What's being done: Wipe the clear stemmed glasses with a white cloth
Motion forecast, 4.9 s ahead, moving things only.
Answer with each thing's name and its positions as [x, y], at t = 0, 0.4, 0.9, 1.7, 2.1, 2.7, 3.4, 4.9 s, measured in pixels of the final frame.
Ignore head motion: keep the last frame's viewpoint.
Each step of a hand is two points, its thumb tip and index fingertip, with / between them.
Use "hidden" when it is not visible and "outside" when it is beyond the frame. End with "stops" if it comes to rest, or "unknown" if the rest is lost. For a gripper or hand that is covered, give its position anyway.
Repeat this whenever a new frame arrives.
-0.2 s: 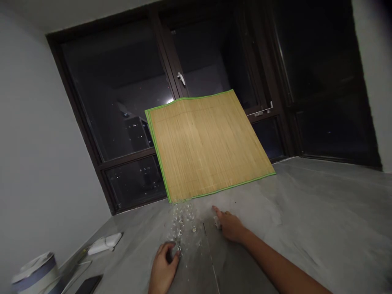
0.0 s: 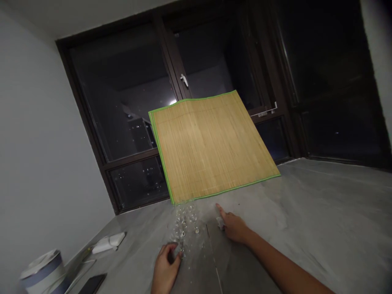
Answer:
white cloth: [220, 222] [219, 215] [220, 213] [216, 214] [227, 202] [223, 209] [221, 221] [226, 210]
clear stemmed glass: [179, 243] [178, 239] [202, 231] [211, 222] [217, 218] [217, 219] [216, 223] [215, 219]
left hand: [180, 250]/[178, 247] [182, 248]/[177, 241] [206, 231]/[201, 225] [211, 226]/[209, 216] [212, 227]/[211, 214] [211, 228]/[212, 216] [207, 230]/[209, 217] [209, 225]/[210, 216]
right hand: [227, 226]/[218, 205] [226, 222]/[218, 197] [222, 219]/[219, 194] [218, 219]/[213, 200] [229, 205]/[228, 189] [225, 208]/[222, 195] [226, 225]/[213, 205] [225, 206]/[225, 194]

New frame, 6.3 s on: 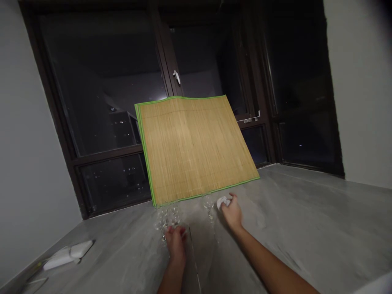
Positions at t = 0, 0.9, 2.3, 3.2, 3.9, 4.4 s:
white cloth: [223, 202] [207, 223] [206, 214] [206, 221] [208, 209] [207, 217]
clear stemmed glass: [209, 212] [209, 209] [210, 204] stops
clear stemmed glass: hidden [180, 224] [196, 219] [199, 224] [191, 219] [192, 220]
right hand: [223, 202]/[228, 192] [214, 224]/[208, 213] [205, 216]/[201, 204] [208, 227]/[196, 206] [208, 208]/[206, 195] [205, 218]/[199, 210]

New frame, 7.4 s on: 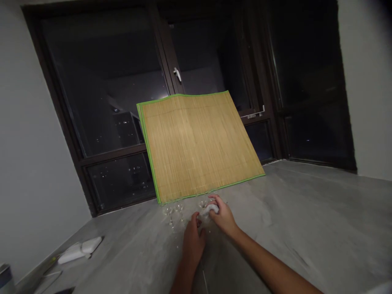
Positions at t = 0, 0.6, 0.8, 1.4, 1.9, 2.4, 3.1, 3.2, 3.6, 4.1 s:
white cloth: [211, 210] [216, 203] [214, 207] [207, 260] [217, 240] [203, 238] [205, 215] [206, 219] [209, 217] [210, 212]
clear stemmed glass: [204, 216] [203, 215] [204, 216] [205, 221] [218, 211] [220, 208] stops
clear stemmed glass: [168, 215] [168, 215] [168, 215] [168, 215] [167, 218] [177, 219] [190, 219] [196, 220] [198, 219] [198, 217]
left hand: [201, 230]/[199, 214] [208, 223]/[204, 216] [208, 227]/[205, 218] [168, 223]/[160, 219] [172, 223]/[166, 217] [181, 223]/[180, 220] [187, 228]/[188, 218] [189, 229]/[191, 218] [191, 230]/[195, 221] [191, 230]/[195, 221]
right hand: [212, 212]/[208, 199] [219, 202]/[221, 191] [216, 207]/[217, 196] [207, 249]/[200, 236] [217, 230]/[213, 221] [208, 231]/[199, 218] [210, 218]/[204, 203] [208, 220]/[202, 204] [208, 215]/[209, 201] [208, 213]/[209, 202]

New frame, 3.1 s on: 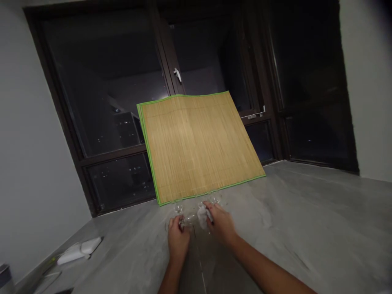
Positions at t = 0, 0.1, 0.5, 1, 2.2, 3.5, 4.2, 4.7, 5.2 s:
white cloth: [204, 216] [205, 220] [208, 218] [209, 213] [200, 222] [234, 196] [234, 195] stops
clear stemmed glass: [189, 220] [195, 222] [197, 221] [197, 218] [194, 224] [207, 217] stops
left hand: [186, 229]/[187, 219] [188, 230]/[190, 219] [190, 231]/[194, 222] [190, 231]/[194, 222] [195, 230]/[194, 222] [210, 227]/[210, 226] [208, 225]/[208, 219] [179, 214]/[171, 209] [184, 214]/[180, 214]
right hand: [210, 219]/[203, 204] [207, 221]/[201, 205] [208, 216]/[209, 201] [207, 214]/[208, 203] [203, 230]/[196, 206] [235, 198]/[237, 188] [235, 198]/[237, 187] [235, 198]/[238, 187] [237, 196]/[241, 186]

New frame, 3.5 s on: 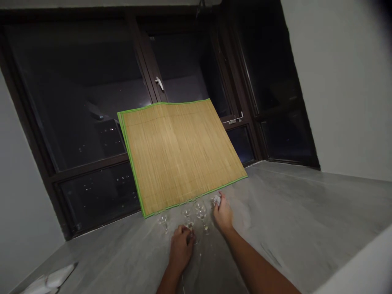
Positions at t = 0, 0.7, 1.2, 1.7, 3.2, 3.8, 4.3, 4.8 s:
white cloth: [216, 201] [216, 200] [216, 200] [219, 199] [181, 225] [179, 236] [187, 223] [219, 192]
clear stemmed glass: [164, 222] [164, 222] [162, 224] [160, 229] [173, 230] [174, 234] [180, 230] [195, 233]
left hand: [193, 236]/[194, 234] [192, 234]/[193, 227] [163, 226]/[155, 221] [168, 226]/[164, 225] [169, 235]/[170, 229] [174, 238]/[176, 230] [181, 240]/[181, 231] [200, 237]/[200, 232]
right hand: [218, 202]/[219, 192] [218, 203]/[220, 192] [218, 202]/[221, 191] [219, 201]/[223, 191] [185, 230]/[178, 213] [184, 250]/[172, 218] [184, 234]/[180, 213] [219, 193]/[223, 186]

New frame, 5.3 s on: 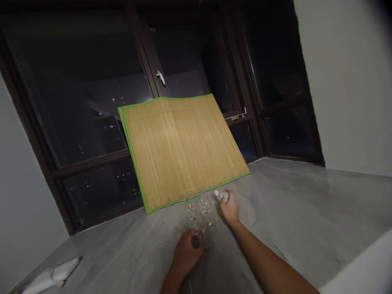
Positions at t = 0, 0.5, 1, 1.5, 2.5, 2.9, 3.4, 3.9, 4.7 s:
clear stemmed glass: [190, 207] [190, 207] [190, 207] [190, 207] [186, 215] [168, 228] [147, 226] [147, 228] [146, 229]
clear stemmed glass: [194, 218] [194, 218] [194, 218] [194, 216] [186, 225] [167, 239] [145, 236] [144, 239] [142, 242]
clear stemmed glass: [198, 233] [199, 233] [197, 229] [196, 226] [184, 234] [162, 256] [143, 246] [138, 254] [128, 269]
left hand: [205, 244]/[202, 234] [205, 249]/[202, 233] [208, 245]/[204, 224] [207, 237]/[204, 221] [197, 246]/[198, 226] [177, 266]/[182, 243] [158, 253]/[160, 238] [154, 260]/[157, 241] [146, 279]/[152, 256]

